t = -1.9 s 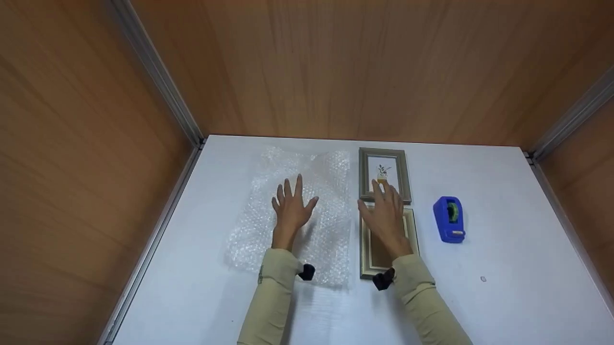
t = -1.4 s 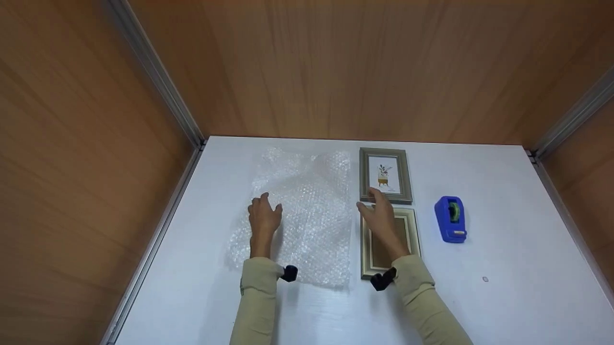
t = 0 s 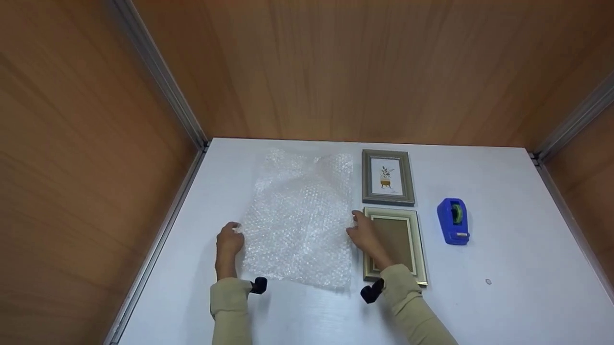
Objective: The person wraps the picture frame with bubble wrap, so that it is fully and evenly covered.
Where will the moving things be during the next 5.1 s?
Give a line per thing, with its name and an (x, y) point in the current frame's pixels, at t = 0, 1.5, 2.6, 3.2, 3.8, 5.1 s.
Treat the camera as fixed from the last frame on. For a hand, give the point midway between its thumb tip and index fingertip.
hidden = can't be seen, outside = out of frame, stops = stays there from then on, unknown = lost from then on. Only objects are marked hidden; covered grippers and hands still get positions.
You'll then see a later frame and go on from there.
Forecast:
left hand: (233, 231) (235, 213) (278, 205) (335, 222) (357, 239) (364, 247)
right hand: (346, 219) (341, 234) (359, 222) (392, 220) (408, 230) (415, 245)

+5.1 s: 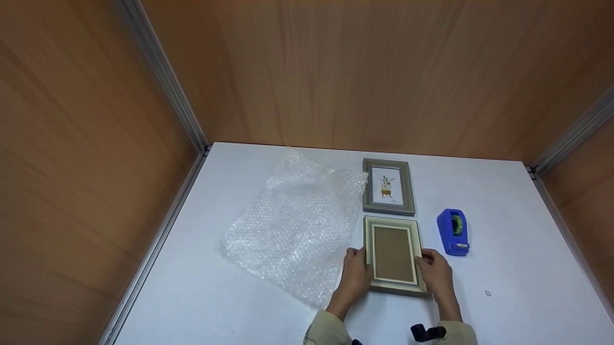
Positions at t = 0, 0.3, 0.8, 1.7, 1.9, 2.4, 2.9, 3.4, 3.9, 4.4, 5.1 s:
cream picture frame with brown center: (394, 254) (395, 253) (396, 251) (397, 248) (396, 246) (393, 240) (390, 235) (380, 231) (368, 224) (358, 221) (335, 216)
left hand: (365, 256) (365, 255) (364, 254) (364, 249) (364, 247) (361, 241) (357, 236) (347, 231) (337, 226) (325, 223) (304, 220)
right hand: (415, 255) (417, 254) (421, 253) (423, 249) (422, 246) (420, 242) (416, 237) (406, 234) (395, 227) (382, 224) (360, 218)

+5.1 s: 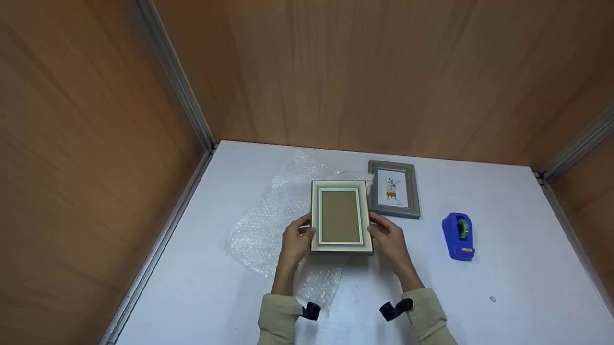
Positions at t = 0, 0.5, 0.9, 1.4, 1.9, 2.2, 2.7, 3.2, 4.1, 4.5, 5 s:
cream picture frame with brown center: (340, 217) (327, 215) (321, 215) (315, 212) (311, 212) (308, 213) stops
left hand: (309, 220) (296, 221) (291, 221) (285, 221) (282, 222) (280, 221) (278, 221) (277, 221) (279, 225) stops
right hand: (365, 219) (350, 218) (343, 217) (337, 212) (332, 212) (330, 211) (329, 212) (327, 212) stops

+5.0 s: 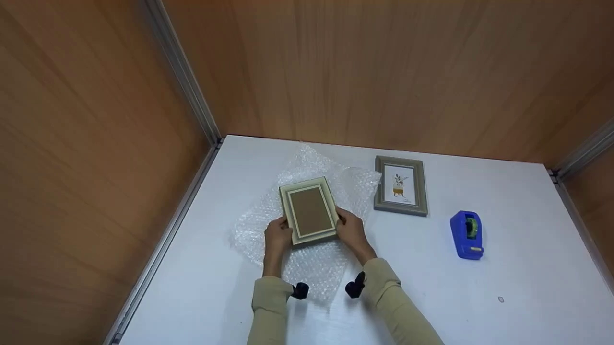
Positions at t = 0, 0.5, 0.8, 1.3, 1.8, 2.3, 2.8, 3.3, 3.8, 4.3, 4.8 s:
right hand: (333, 213) (333, 213) (339, 209) (366, 196) (369, 196) (363, 198) (357, 198) (344, 199) (331, 207) (324, 213) (320, 216)

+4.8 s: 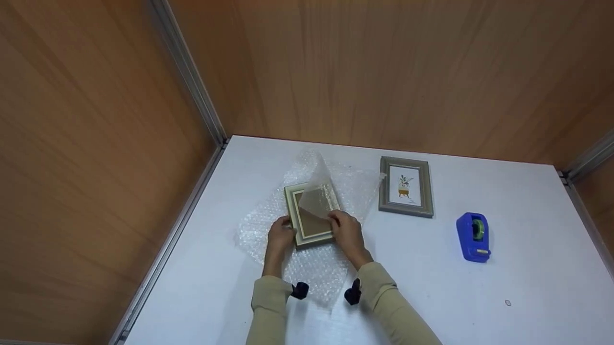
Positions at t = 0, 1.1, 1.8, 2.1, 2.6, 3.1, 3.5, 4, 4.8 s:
left hand: (287, 224) (248, 228) (231, 230) (235, 229) (251, 225) (267, 224) (271, 219) (287, 215) (311, 219)

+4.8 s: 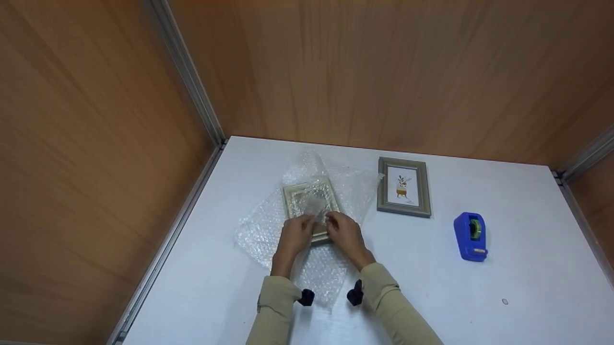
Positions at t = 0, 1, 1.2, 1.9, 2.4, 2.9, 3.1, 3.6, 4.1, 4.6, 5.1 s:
left hand: (310, 219) (310, 232) stops
right hand: (323, 219) (328, 216) (329, 217) (331, 241) (339, 260) (337, 268) (337, 269) (333, 263) (328, 257) (320, 228) (319, 218)

